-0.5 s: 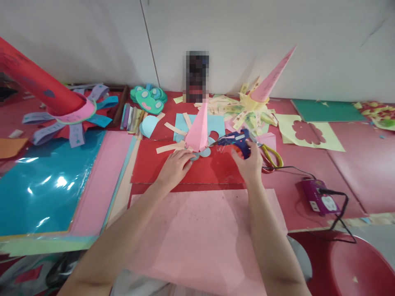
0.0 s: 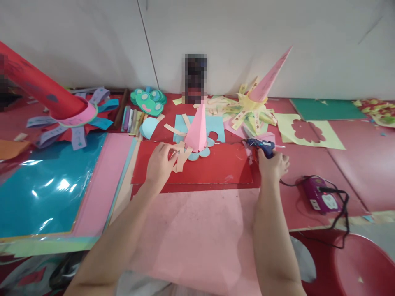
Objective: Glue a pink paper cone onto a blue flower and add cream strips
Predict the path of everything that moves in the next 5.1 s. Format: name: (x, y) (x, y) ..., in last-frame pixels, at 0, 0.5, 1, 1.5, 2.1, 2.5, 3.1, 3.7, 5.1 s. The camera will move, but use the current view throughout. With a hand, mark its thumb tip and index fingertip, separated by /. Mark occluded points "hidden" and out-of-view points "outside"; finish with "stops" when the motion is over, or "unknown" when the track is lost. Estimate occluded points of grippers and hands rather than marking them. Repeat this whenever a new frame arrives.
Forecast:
cream paper strip: (181, 160) (182, 159) (182, 159) (200, 154) (201, 159) (201, 163) stops
left hand: (177, 153)/(176, 154) (179, 166)/(177, 167) (181, 154)/(181, 156) (200, 170)/(200, 175) (204, 173)/(202, 177) (194, 161)/(195, 162) (197, 164)/(195, 161) (195, 158)/(195, 157) (196, 160)/(196, 153)
right hand: (260, 150)/(270, 151) (243, 145)/(243, 142) (208, 149)/(202, 158) (201, 161)/(200, 163) (205, 155)/(204, 158) (204, 156)/(202, 159) (206, 154)/(205, 156) (206, 152)/(204, 154) (204, 155)/(201, 152)

